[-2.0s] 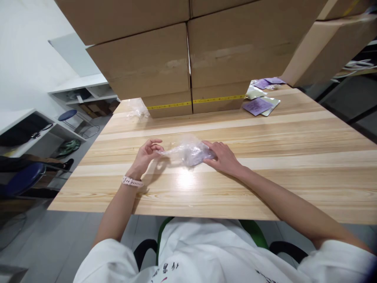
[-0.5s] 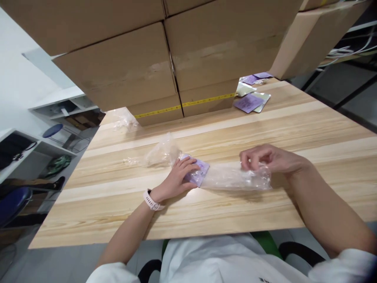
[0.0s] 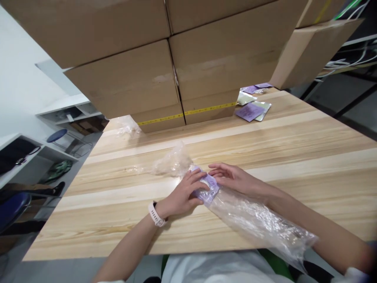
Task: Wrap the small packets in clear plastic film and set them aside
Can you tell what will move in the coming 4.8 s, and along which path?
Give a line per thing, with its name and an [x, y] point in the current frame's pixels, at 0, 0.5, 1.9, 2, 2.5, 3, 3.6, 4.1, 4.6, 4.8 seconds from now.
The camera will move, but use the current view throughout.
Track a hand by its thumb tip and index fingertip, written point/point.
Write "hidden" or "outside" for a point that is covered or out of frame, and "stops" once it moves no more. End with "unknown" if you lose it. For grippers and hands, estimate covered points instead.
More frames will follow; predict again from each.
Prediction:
purple packet bundle: [206, 186] [199, 181] [204, 186] [203, 190] [185, 182] [193, 183] [190, 183] [193, 182] [188, 182] [187, 182]
clear plastic film sheet: [236, 208] [220, 201] [228, 214] [229, 214] [213, 200] [223, 189] [218, 198] [220, 206] [216, 188] [212, 187]
left hand: [207, 203]/[209, 191] [193, 180]/[194, 176] [203, 187]/[201, 171] [204, 185]/[206, 174] [176, 166]/[194, 165] [196, 181]/[186, 160] [185, 176]/[180, 155] [186, 184]/[197, 176] [140, 178]/[146, 182] [174, 180]/[177, 175]
right hand: [216, 177]/[209, 167] [210, 202]/[196, 177] [220, 175]/[218, 174] [216, 182]/[215, 182] [222, 168]/[222, 170] [242, 154]/[248, 152] [238, 158]/[234, 152] [202, 196]/[194, 180] stops

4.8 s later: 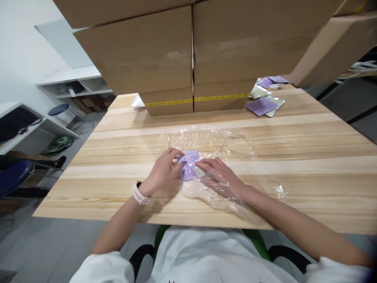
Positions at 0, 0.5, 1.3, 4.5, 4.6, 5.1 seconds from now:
purple packet bundle: [190, 165] [193, 159] [199, 158] hidden hidden hidden
clear plastic film sheet: [221, 165] [229, 167] [229, 167] [159, 154] [147, 155] [113, 140]
left hand: [178, 161]/[181, 157] [192, 159]/[182, 145] [203, 170]/[202, 171] [136, 153]/[137, 155] [134, 156]/[130, 156] [108, 150]/[106, 149]
right hand: [201, 179]/[194, 163] [201, 175]/[197, 154] [203, 170]/[208, 146] [250, 117]/[248, 113] [217, 132]/[213, 130] [136, 126]/[136, 119]

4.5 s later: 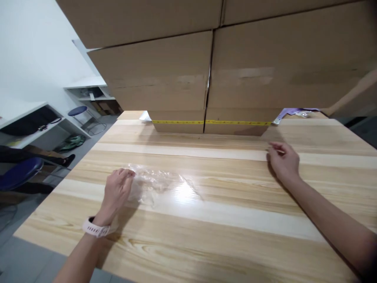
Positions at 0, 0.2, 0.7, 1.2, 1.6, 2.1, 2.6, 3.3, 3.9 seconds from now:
clear plastic film sheet: [158, 186] [145, 180] [113, 158] [110, 158] [101, 158] [116, 128] [126, 124] [142, 116] [142, 116]
silver foil packets: [145, 117] [145, 117] [145, 117] [144, 120] [141, 170] [156, 195] [162, 190] [196, 200] [196, 200]
clear plastic film sheet: hidden hidden [144, 117] [143, 120] [139, 167] [159, 192] [165, 187] [197, 196] [196, 198]
left hand: [134, 177]/[134, 179] [132, 177]/[128, 175] [107, 166]/[104, 165] [104, 166]/[103, 165] [99, 165]/[99, 164] [123, 138]/[119, 133] [147, 114]/[143, 110] [191, 182]/[186, 160] [189, 198]/[183, 183]
right hand: [271, 149]/[268, 143] [230, 164]/[225, 159] [141, 141]/[143, 132] [137, 134]/[141, 127] [155, 196]/[152, 183] [190, 228]/[174, 211] [193, 227]/[178, 207] [205, 190]/[203, 178] [194, 210]/[196, 184]

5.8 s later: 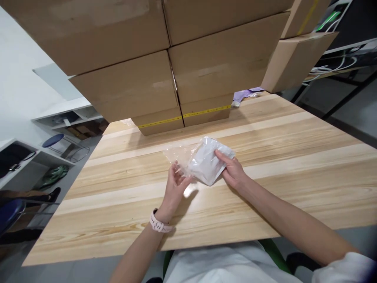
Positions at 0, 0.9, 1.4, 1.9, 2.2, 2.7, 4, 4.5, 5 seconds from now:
silver foil packets: [210, 161] [225, 157] [214, 163] [205, 191] [202, 187] [198, 191] [197, 184] stops
clear plastic film sheet: [187, 157] [197, 162] [180, 172] [188, 164] [191, 167] [221, 170] [214, 169] [213, 180] [208, 182]
left hand: [191, 174]/[183, 164] [199, 172]/[199, 166] [146, 155]/[145, 151] [217, 212]/[215, 176] [226, 216]/[217, 184] [202, 217]/[209, 196] [202, 210]/[199, 210] [169, 220]/[163, 227] [197, 250]/[194, 241]
right hand: [214, 152]/[216, 150] [233, 143]/[232, 142] [220, 156]/[223, 155] [219, 192]/[219, 195] [217, 167]/[221, 152] [274, 171]/[278, 169] [221, 166]/[216, 157] stops

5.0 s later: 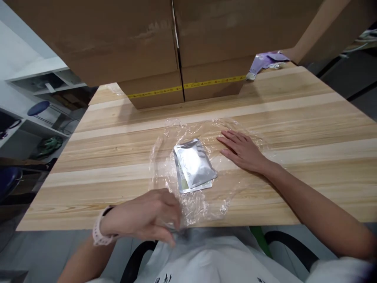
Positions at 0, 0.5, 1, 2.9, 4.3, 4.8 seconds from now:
silver foil packets: [194, 166] [192, 165] [217, 151] [216, 143] [278, 80] [269, 75]
clear plastic film sheet: [206, 169] [219, 163] [219, 163] [219, 163] [181, 142] [183, 142]
left hand: [186, 238]/[184, 227] [183, 162]/[181, 146] [219, 190]/[221, 150] [88, 186]/[79, 162] [165, 133]/[159, 125] [166, 133]/[161, 125]
right hand: [221, 150]/[217, 139] [200, 180]/[194, 153] [220, 172]/[216, 134] [225, 148]/[223, 139] [278, 86]/[290, 79] unknown

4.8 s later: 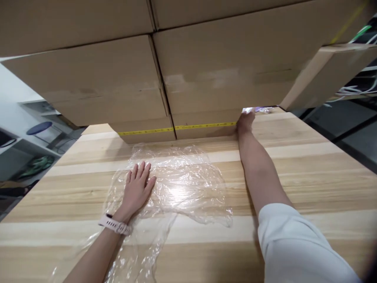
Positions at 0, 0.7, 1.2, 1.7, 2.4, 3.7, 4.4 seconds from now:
silver foil packets: [258, 124] [243, 116] stops
clear plastic film sheet: [168, 193] [160, 198] [136, 234] [125, 233] [164, 205] [160, 201] [172, 201]
left hand: [153, 176]/[149, 165] [148, 174]/[154, 166] [158, 194]/[160, 175] [99, 268]/[111, 236] [116, 202]/[118, 203] [114, 195]/[113, 184] [175, 208]/[177, 187]

